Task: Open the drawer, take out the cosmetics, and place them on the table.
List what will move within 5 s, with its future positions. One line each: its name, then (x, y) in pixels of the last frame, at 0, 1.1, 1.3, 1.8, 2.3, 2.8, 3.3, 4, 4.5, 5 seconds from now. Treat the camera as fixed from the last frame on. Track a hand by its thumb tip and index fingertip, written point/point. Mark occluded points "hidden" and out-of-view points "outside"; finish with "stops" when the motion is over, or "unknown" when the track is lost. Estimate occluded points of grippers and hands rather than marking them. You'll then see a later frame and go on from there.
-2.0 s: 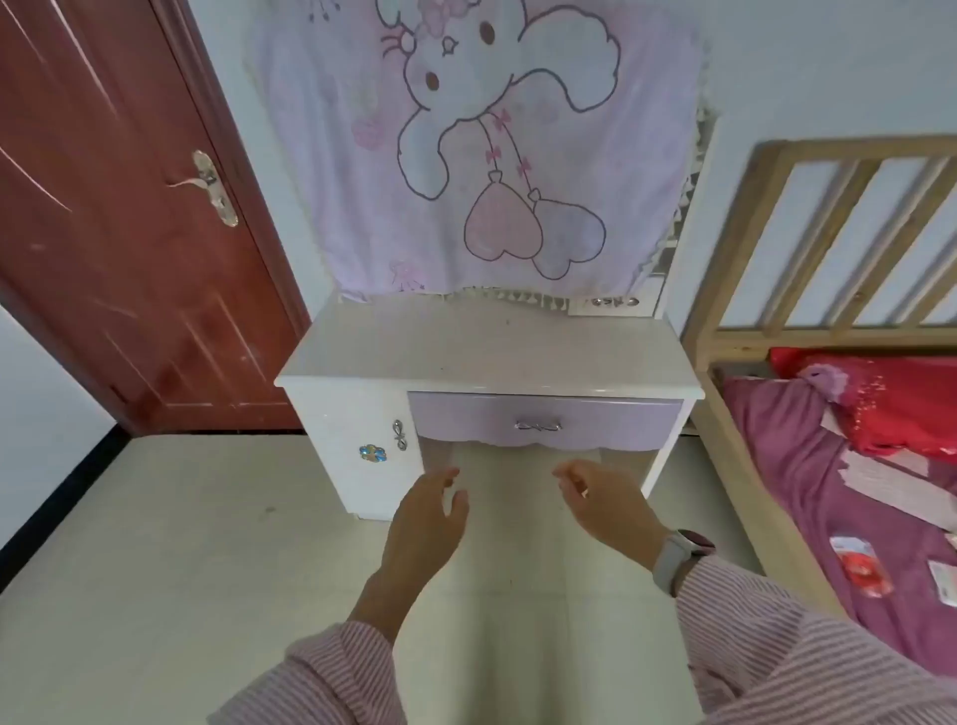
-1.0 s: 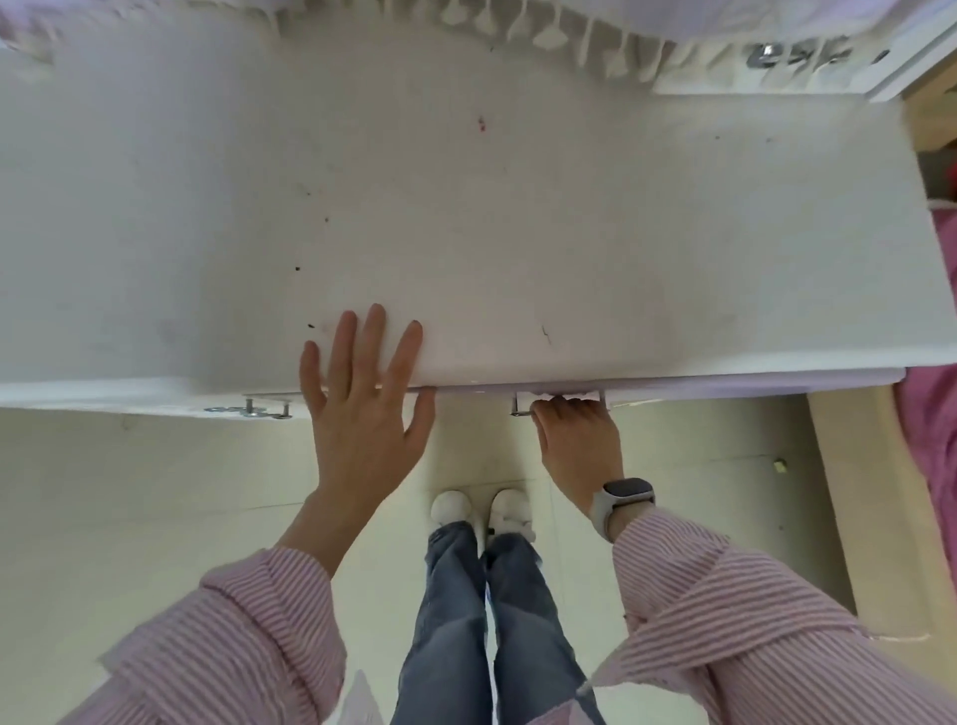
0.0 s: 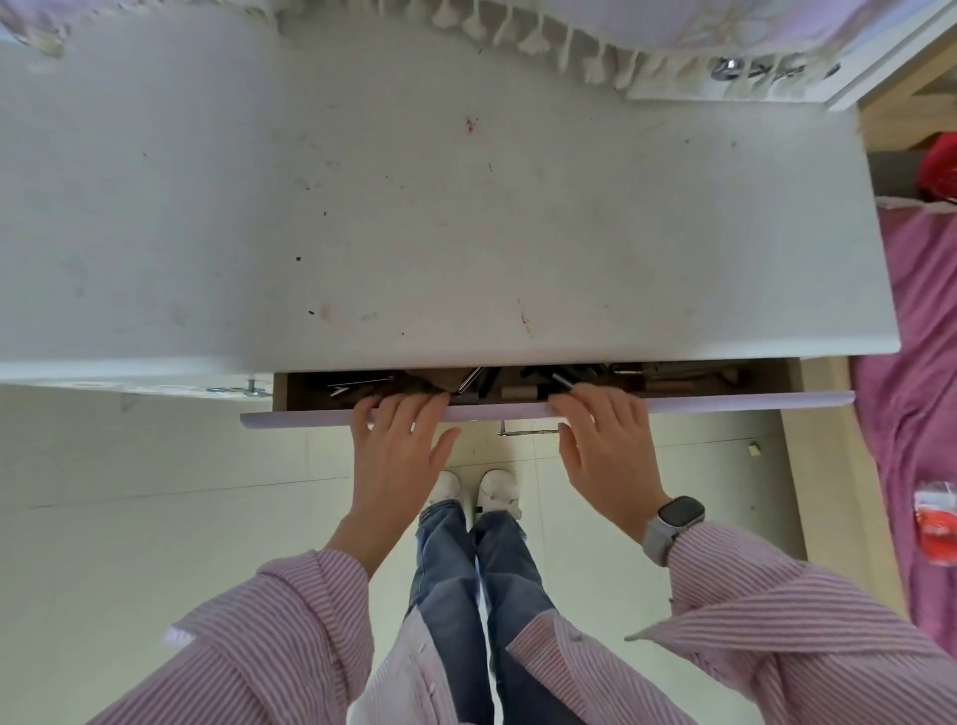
lilac-fronted wooden drawer: (546, 396) (557, 448) stops
peach contour palette: hidden (446, 440) (446, 440) (457, 429) (468, 449) (440, 450) (328, 356) (207, 87) (161, 79) (128, 60)
silver square compact: hidden (485, 441) (485, 441) (488, 435) (497, 450) (469, 446) (386, 350) (238, 147) (227, 113) (230, 106)
brown rectangular foundation bottle: hidden (530, 398) (530, 398) (507, 396) (515, 410) (524, 430) (457, 317) (278, 64) (291, 88) (291, 85)
brown makeup pen with silver cap: hidden (554, 448) (554, 448) hidden hidden hidden hidden hidden (360, 73) (307, 59)
left hand: (450, 419)/(436, 398) (455, 521)/(445, 518) (468, 497)/(446, 478) (480, 461)/(430, 396) (482, 454)/(451, 402) (459, 456)/(428, 409) (346, 345)/(278, 299) (197, 60)/(147, 43) (116, 14)/outside (200, 106)/(202, 80)
right hand: (569, 419)/(558, 398) (574, 509)/(584, 505) (565, 480)/(564, 475) (543, 455)/(543, 417) (551, 426)/(543, 395) (555, 438)/(536, 401) (466, 345)/(461, 308) (254, 68)/(296, 87) (307, 37)/(344, 28) (266, 104)/(277, 54)

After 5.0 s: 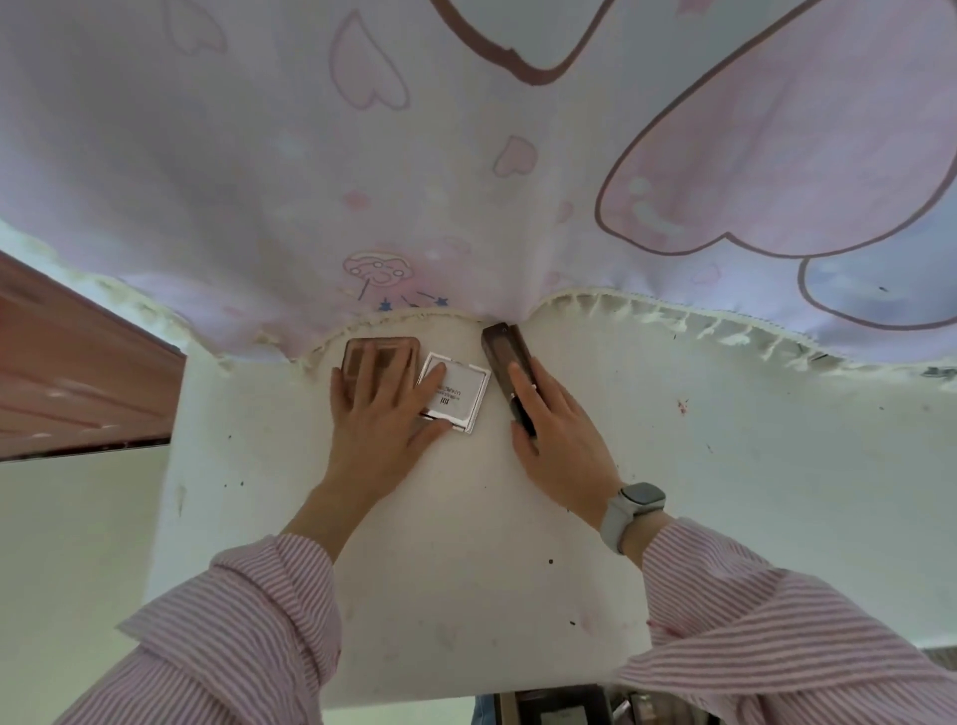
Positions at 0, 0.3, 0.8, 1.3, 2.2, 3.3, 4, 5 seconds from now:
peach contour palette: (380, 372) (406, 374) (394, 378) stops
silver square compact: (453, 393) (477, 368) (468, 362) (460, 363) stops
brown makeup pen with silver cap: (522, 351) (537, 347) (536, 351) (530, 377) stops
black case with white label: (562, 710) (562, 710) (562, 710) (565, 714) (571, 722) (637, 446) (606, 371) (602, 380)
nine-shade brown eyeshadow palette: (652, 709) (652, 709) (652, 709) (652, 709) (699, 694) (687, 431) (665, 380) (664, 379)
thin black makeup pencil: (779, 720) (779, 720) (779, 720) (779, 720) (779, 720) (779, 720) (779, 720) outside
left hand: (449, 414)/(432, 376) (472, 406)/(453, 366) (469, 420)/(445, 367) outside/(641, 724) outside/(602, 666) (633, 455)/(614, 406) (618, 452)/(630, 409) outside
right hand: (517, 417)/(515, 365) (517, 420)/(532, 364) (511, 436)/(532, 371) outside (726, 707)/(716, 676) (729, 456)/(739, 401) (703, 426)/(706, 380) outside

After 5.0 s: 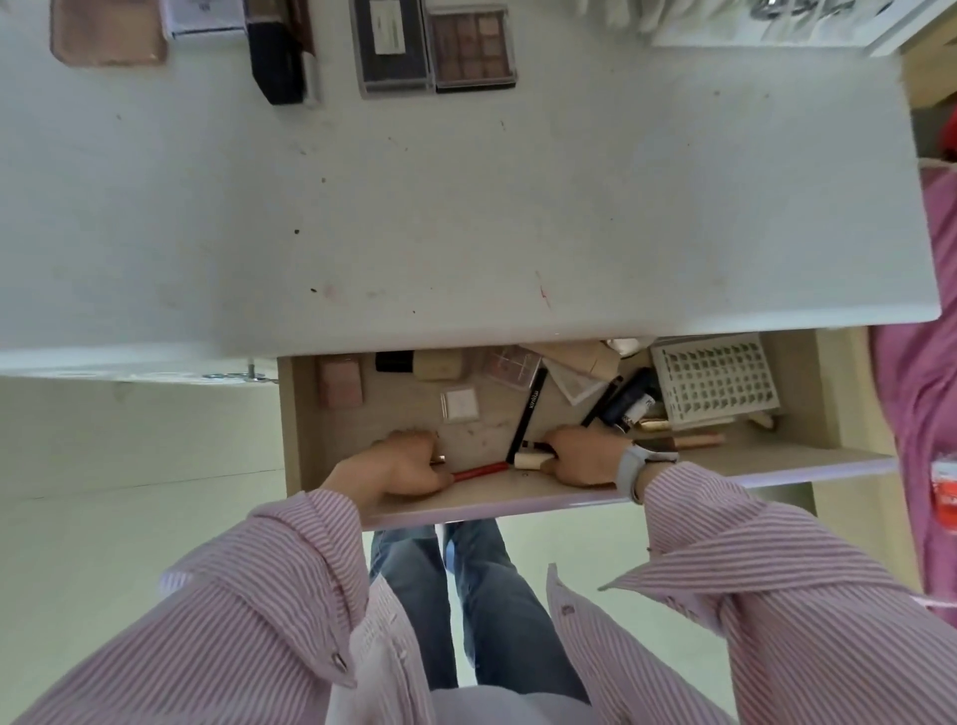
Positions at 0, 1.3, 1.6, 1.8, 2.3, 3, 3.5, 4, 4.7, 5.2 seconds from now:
slim silver makeup pen: (437, 460) (460, 278) (508, 203) (538, 162) (565, 165) (547, 99) (539, 97) (528, 89) stops
pink lip gloss tube: hidden (502, 262) (516, 122) (557, 89) (561, 90) (568, 74) (554, 70) stops
red makeup pencil: (476, 471) (543, 178) (574, 113) (586, 91) (586, 70) (592, 108) (589, 97) (569, 103) stops
cream concealer with black cap: (538, 460) (572, 135) (588, 82) (605, 77) (594, 99) (606, 96) (603, 87) (584, 85) stops
thin black makeup pencil: (541, 445) (596, 175) (607, 86) (620, 75) (607, 100) (644, 109) (619, 71) (600, 71) (602, 112) (602, 112)
black eyeliner pen: (526, 414) (526, 414) (526, 414) (526, 414) (526, 414) (526, 414) (526, 414) (526, 414) (532, 393) (530, 423)
long black brow pencil: (601, 404) (601, 404) (601, 404) (601, 404) (601, 404) (601, 404) (601, 404) (601, 404) (582, 424) (589, 435)
left hand: (450, 472)/(436, 456) (552, 160)/(546, 185) (537, 116)/(517, 61) (545, 97)/(521, 32) (605, 203)/(538, 137) (597, 144)/(572, 89) (580, 138)/(538, 64) (565, 141)/(525, 85) (537, 412)/(516, 377) (523, 435)/(513, 420)
right hand: (542, 458)/(550, 448) (552, 142)/(559, 136) (572, 89)/(583, 90) (582, 88)/(591, 98) (588, 103)/(590, 90) (653, 114)/(654, 57) (597, 123)/(599, 67) (589, 118)/(594, 62) (635, 423)/(606, 408) (615, 397)/(620, 411)

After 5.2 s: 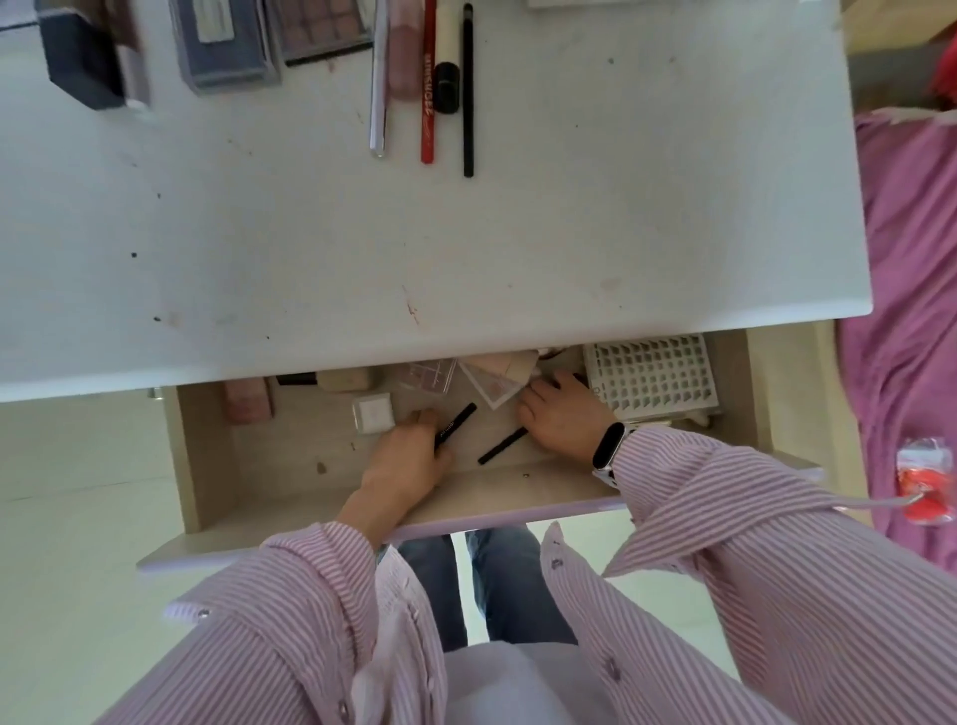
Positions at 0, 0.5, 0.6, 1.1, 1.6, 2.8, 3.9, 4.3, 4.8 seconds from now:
black eyeliner pen: (450, 429) (369, 408) (284, 370) outside outside outside outside stops
long black brow pencil: (511, 439) (437, 435) (376, 383) (41, 182) outside outside outside stops
navy blue lipstick tube: (523, 408) (479, 436) (424, 401) (62, 212) outside outside stops
small white tube with black ends: hidden (501, 453) (448, 422) (214, 305) outside (27, 137) stops
pink blush compact: (248, 399) (248, 399) (248, 399) (248, 399) (248, 399) (248, 399) (230, 395) (234, 407) (238, 423)
small white square case: (372, 414) (372, 414) (372, 414) hidden hidden hidden (361, 411) (371, 428) (332, 427)
left hand: (441, 443)/(433, 426) (362, 420)/(376, 406) (263, 389)/(280, 353) outside outside outside (282, 443)/(259, 381) (289, 439)/(283, 401) (279, 431)/(274, 416)
right hand: (536, 400)/(544, 414) (480, 448)/(478, 438) (414, 409)/(405, 401) (39, 225)/(53, 213) outside (13, 150)/(33, 121) (401, 446)/(379, 407) (380, 436)/(388, 431) (358, 440)/(361, 421)

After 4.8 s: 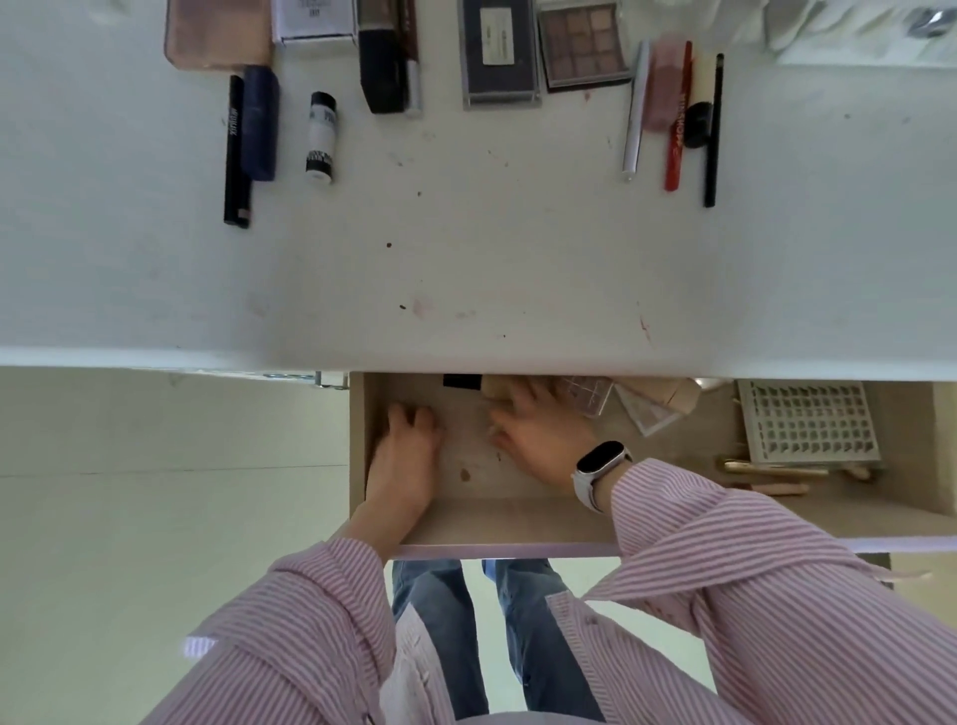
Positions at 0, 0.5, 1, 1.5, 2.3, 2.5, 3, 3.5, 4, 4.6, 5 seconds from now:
pink blush compact: (416, 418) (426, 435) (366, 334) (421, 189) (362, 175) (357, 169) (352, 176) stops
small white square case: (509, 433) (490, 423) (464, 408) (442, 188) (439, 182) (445, 200) (484, 166) (476, 164) stops
beige foundation bottle with black cap: (487, 386) (493, 431) (492, 349) (478, 150) (427, 156) (422, 163) (437, 163) (415, 161) stops
peach squeeze tube: (662, 392) (662, 392) (662, 392) hidden hidden hidden hidden hidden (657, 389) (634, 432) (642, 445)
clear pastel concealer palette: (648, 413) (648, 413) (648, 413) hidden hidden hidden hidden hidden hidden (676, 417) (664, 471)
false eyelash tray: (808, 422) (808, 422) (808, 422) (808, 422) (808, 422) (808, 422) (808, 422) (808, 422) (812, 417) (748, 449) (775, 460)
left hand: (435, 432)/(426, 416) (429, 435)/(423, 426) (354, 324)/(340, 269) (397, 182)/(391, 137) (372, 206)/(378, 168) (394, 233)/(395, 167) (426, 206)/(415, 148) (563, 430)/(580, 400) (647, 425)/(699, 381) (626, 450)/(680, 386) (648, 493)/(651, 418)
right hand: (509, 451)/(517, 432) (492, 465)/(479, 437) (458, 408)/(462, 395) (441, 186)/(438, 149) (412, 172)/(421, 173) (418, 183)/(427, 182) (504, 159)/(490, 121) (649, 403)/(626, 394) (778, 467)/(789, 398) (752, 464)/(749, 385) (783, 462)/(767, 434)

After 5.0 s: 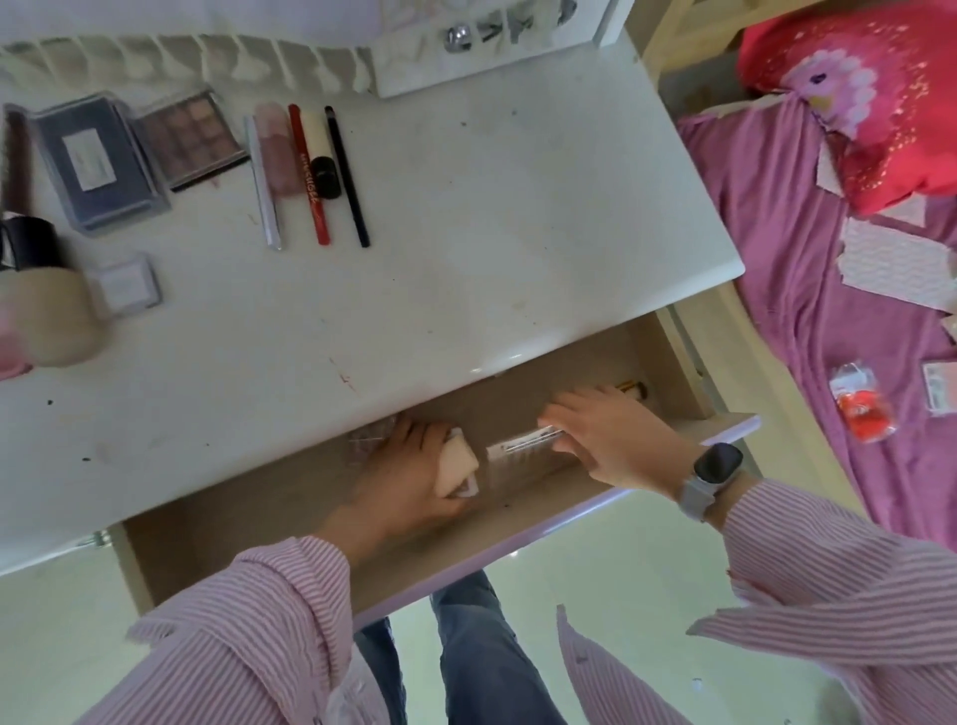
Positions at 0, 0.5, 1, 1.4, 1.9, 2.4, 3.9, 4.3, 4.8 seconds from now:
peach squeeze tube: (453, 463) (274, 443) (247, 302) (256, 309) (150, 270) (199, 241) (201, 274) (188, 272) (188, 272)
clear pastel concealer palette: (467, 484) (316, 451) (292, 359) (277, 298) (252, 312) (294, 305) (267, 258) (259, 248) (259, 248)
false eyelash tray: (538, 439) (439, 364) (460, 209) (440, 184) stops
gold makeup brush: (628, 392) (628, 392) (628, 392) (628, 392) (628, 392) (628, 392) (628, 392) (628, 392) (573, 420)
left hand: (465, 509)/(449, 436) (334, 464)/(253, 387) (277, 296)/(171, 254) (291, 328)/(194, 280) (179, 274)/(88, 235) (199, 272)/(178, 243) (197, 287)/(152, 253) (306, 396)/(308, 356) (412, 490)/(392, 425)
right hand: (551, 436)/(534, 415) (468, 323)/(457, 313) (496, 173)/(496, 168) (414, 255)/(408, 217) (292, 359)/(260, 325) (312, 338)/(316, 308) (266, 295)/(285, 252) (398, 410)/(390, 400) (554, 448)/(560, 403)

